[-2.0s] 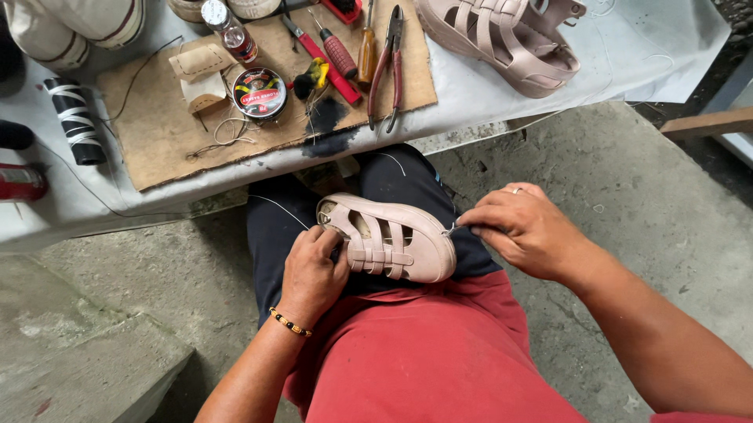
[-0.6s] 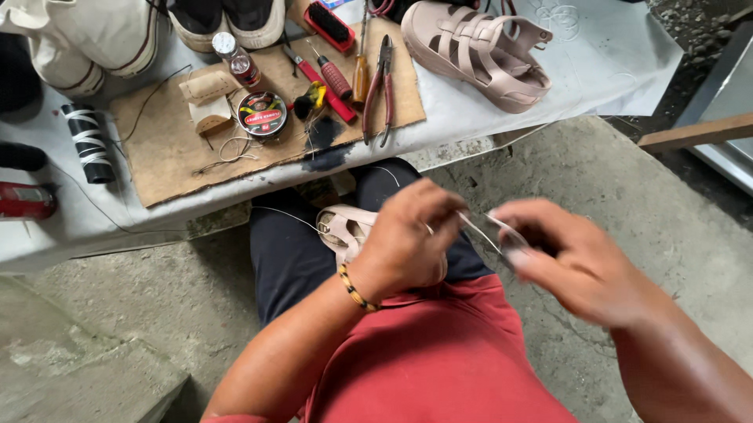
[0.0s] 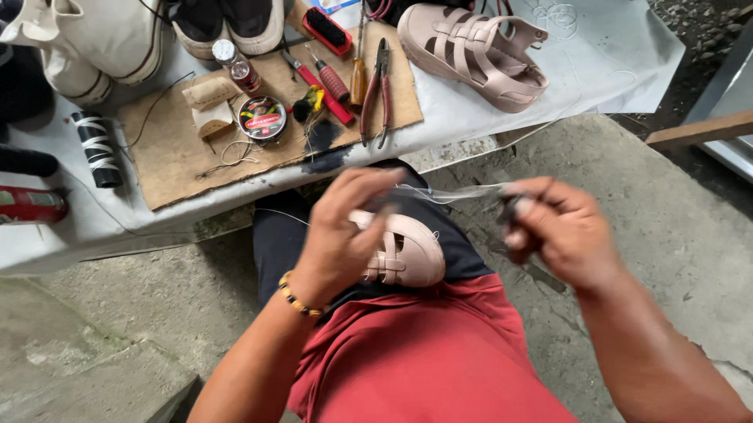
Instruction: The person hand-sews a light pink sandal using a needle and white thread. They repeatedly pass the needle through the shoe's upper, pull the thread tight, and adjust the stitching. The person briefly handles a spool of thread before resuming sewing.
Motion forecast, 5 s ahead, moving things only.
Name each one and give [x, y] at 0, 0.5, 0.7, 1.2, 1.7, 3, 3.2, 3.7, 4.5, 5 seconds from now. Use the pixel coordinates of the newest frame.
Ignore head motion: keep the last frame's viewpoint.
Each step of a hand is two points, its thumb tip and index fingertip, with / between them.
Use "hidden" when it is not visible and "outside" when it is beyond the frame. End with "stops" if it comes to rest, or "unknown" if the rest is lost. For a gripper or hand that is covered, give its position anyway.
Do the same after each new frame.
light pink sandal: [394, 249] [384, 249] [384, 248] [382, 248] [382, 247] [377, 240] [377, 241] [376, 240] [375, 240] [381, 243]
sewing awl with dark handle: [511, 211] [484, 236] [474, 245] [455, 253] [454, 252] [478, 250] [479, 252] [475, 250] [457, 242] [486, 218]
white thread: [453, 194] [296, 235] [294, 242] [320, 253] [323, 244] [300, 224] [300, 224] [300, 224] [300, 224] [307, 261]
left hand: [391, 207]/[402, 176] [349, 255]/[343, 248] [345, 262]/[345, 252] [336, 255]/[323, 255] [310, 243]/[293, 260] [430, 282]/[417, 227] [430, 280]/[417, 227] [429, 280]/[417, 229] [430, 277]/[419, 230] [316, 275]/[304, 246]
right hand: [519, 205]/[505, 193] [446, 238]/[426, 209] [465, 230]/[465, 248] [424, 262]/[447, 250] [423, 261]/[448, 254] [486, 261]/[463, 242] [488, 263]/[468, 247] [486, 257]/[463, 246] [463, 248]/[440, 245] [486, 228]/[471, 208]

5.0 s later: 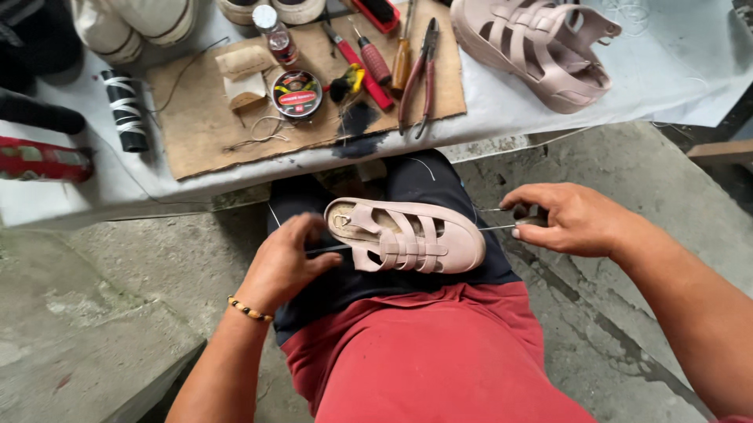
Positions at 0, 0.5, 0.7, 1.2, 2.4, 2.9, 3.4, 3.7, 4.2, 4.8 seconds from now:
light pink sandal: [406, 236] [404, 235] [403, 234] [395, 211] [386, 242] [391, 241] stops
sewing awl with dark handle: [521, 223] [518, 223] [514, 221] [505, 214] [488, 220] [481, 227] [484, 231] [482, 231] [484, 229] [509, 220]
white thread: [329, 248] [358, 250] [364, 231] hidden [283, 237] [281, 236] [291, 238] [296, 238] stops
left hand: [338, 262]/[328, 231] [342, 256]/[357, 255] [359, 236]/[367, 230] [363, 211]/[370, 192] [389, 251]/[408, 231] [392, 251]/[420, 230] [399, 261]/[433, 242] [411, 264]/[437, 241] [406, 262]/[425, 244] [401, 249]/[411, 240]
right hand: [520, 233]/[506, 211] [517, 234]/[509, 220] [511, 228]/[503, 218] [501, 217]/[494, 213] [485, 229]/[484, 221] [479, 233]/[475, 225] [478, 237]/[496, 233] [475, 236]/[494, 234] [478, 235]/[495, 230] [469, 243]/[527, 225]

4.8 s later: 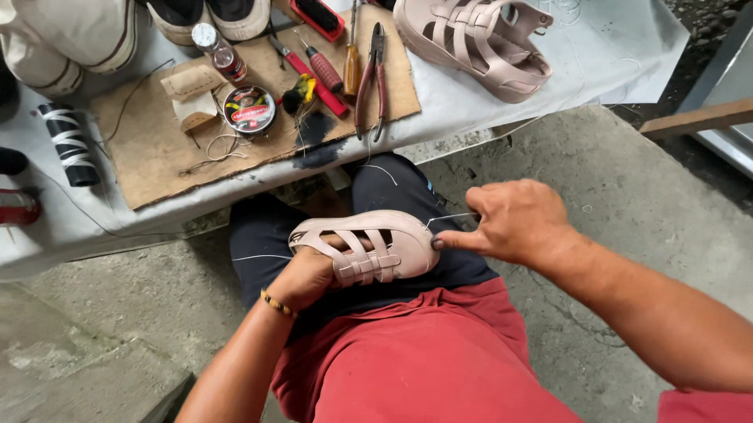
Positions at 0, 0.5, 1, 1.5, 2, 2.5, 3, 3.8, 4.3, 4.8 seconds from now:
sewing awl with dark handle: [473, 215] [489, 206] [461, 232] [472, 218] [480, 221] [498, 230] [532, 205] [489, 228] [462, 233] [460, 228]
white thread: [266, 256] [446, 213] [282, 254] [285, 254] [281, 249] [315, 253] [310, 252] [301, 248] [302, 256] [299, 257]
left hand: [372, 255]/[381, 246] [370, 246]/[366, 244] [249, 257]/[247, 248] [256, 262]/[253, 253] [263, 260]/[254, 234] [304, 272]/[298, 257] [297, 269]/[293, 260] [304, 262]/[297, 242] [287, 264]/[286, 258] [284, 261]/[282, 260]
right hand: [437, 242]/[491, 218] [483, 209]/[479, 203] [440, 246]/[444, 235] [473, 222]/[459, 217] [482, 224]/[473, 218] [503, 223]/[480, 218] [531, 188]/[518, 137] [495, 231]/[479, 212] [433, 248]/[446, 232] [432, 239]/[444, 228]

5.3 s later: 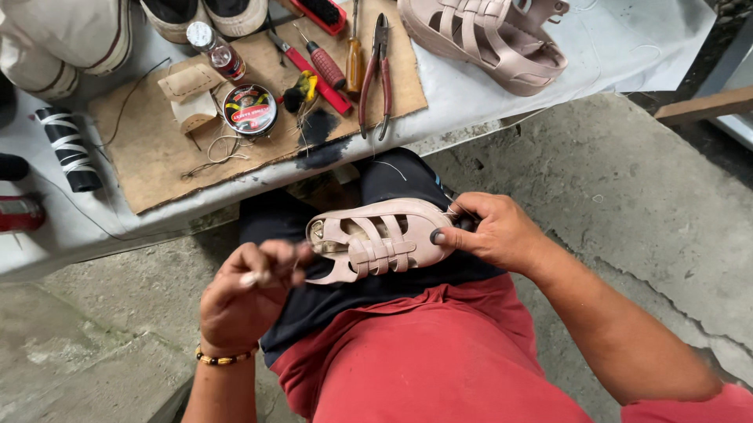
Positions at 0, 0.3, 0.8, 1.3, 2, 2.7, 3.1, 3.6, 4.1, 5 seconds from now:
sewing awl with dark handle: [465, 220] [468, 220] [466, 219] [468, 219] [467, 220] [484, 182] [484, 228] [491, 248] [489, 246] [471, 232]
white thread: [308, 254] [305, 252] [269, 248] [321, 248] [278, 241] [251, 260] [280, 248] stops
left hand: [255, 281]/[261, 282] [299, 266]/[295, 244] [216, 240]/[204, 253] [323, 259]/[308, 240] [344, 259]/[336, 255] [341, 235]/[321, 216] [428, 278]/[424, 211] [439, 276]/[428, 222] stops
right hand: [436, 237]/[448, 228] [442, 233]/[452, 217] [436, 234]/[449, 220] [439, 236]/[454, 215] [437, 239]/[457, 226] [477, 184]/[480, 173] [498, 234]/[474, 217] [500, 255]/[476, 239] [502, 259]/[473, 240] [482, 236]/[454, 232]

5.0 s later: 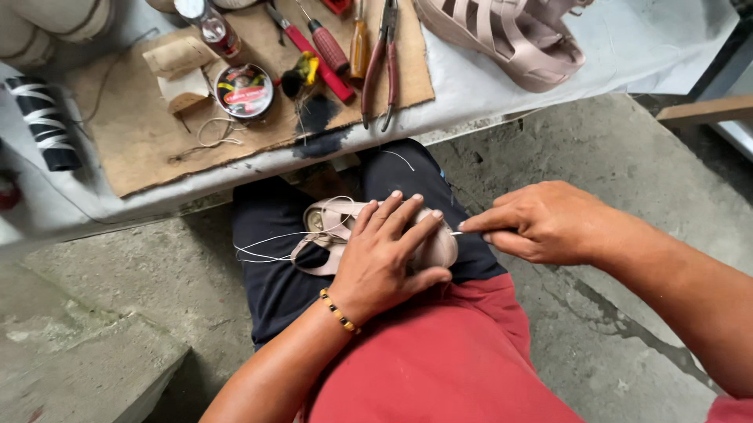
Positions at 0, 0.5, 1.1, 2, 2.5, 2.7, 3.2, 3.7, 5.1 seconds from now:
sewing awl with dark handle: [482, 231] [494, 216] [489, 207] [497, 203] [498, 204] [496, 202] [495, 205] [495, 204] [500, 210]
white thread: [277, 239] [249, 248] [256, 241] [248, 261] [301, 249] [324, 250] [316, 247] [252, 259] [303, 244]
left hand: [448, 278]/[438, 218] [332, 247]/[338, 239] [335, 242]/[332, 241] [327, 263]/[337, 239] [286, 257]/[287, 253] [304, 269]/[310, 259] [307, 263]/[305, 258] [343, 254]/[344, 244] [328, 281]/[338, 274]
right hand: [493, 237]/[464, 230] [500, 223]/[478, 218] [493, 213]/[474, 206] [499, 209]/[483, 203] [500, 211]/[483, 206] [497, 210]/[481, 205] [497, 211]/[482, 206] [496, 211]/[481, 205] [503, 221]/[488, 204]

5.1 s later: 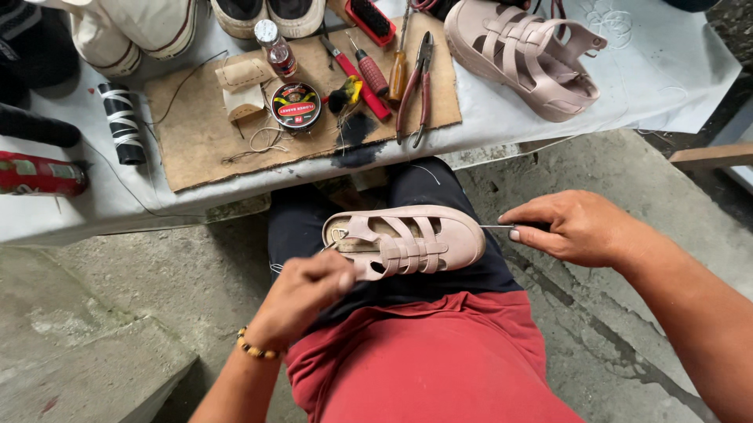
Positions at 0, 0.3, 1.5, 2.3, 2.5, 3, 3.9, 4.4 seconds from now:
light pink sandal: [402, 242] [403, 234] [403, 252] [409, 240] [409, 240] [415, 243] stops
sewing awl with dark handle: [515, 227] [508, 228] [490, 241] [520, 220] [528, 214] [508, 235] [520, 219] [524, 225]
white thread: [329, 247] [281, 267] [276, 265] [288, 268] [290, 269] [298, 268] [367, 256] [371, 252]
left hand: [354, 279]/[361, 276] [361, 233]/[369, 234] [402, 273]/[428, 246] [412, 259]/[422, 246] [402, 252]/[407, 240] [404, 257]/[413, 263] [334, 255]/[333, 253] [362, 265]/[368, 257]
right hand: [517, 236]/[503, 222] [512, 237]/[497, 225] [485, 247]/[488, 243] [484, 239]/[541, 224] [487, 236]/[542, 223] [477, 252]/[495, 239] [525, 224]/[503, 213] [530, 231]/[511, 220]

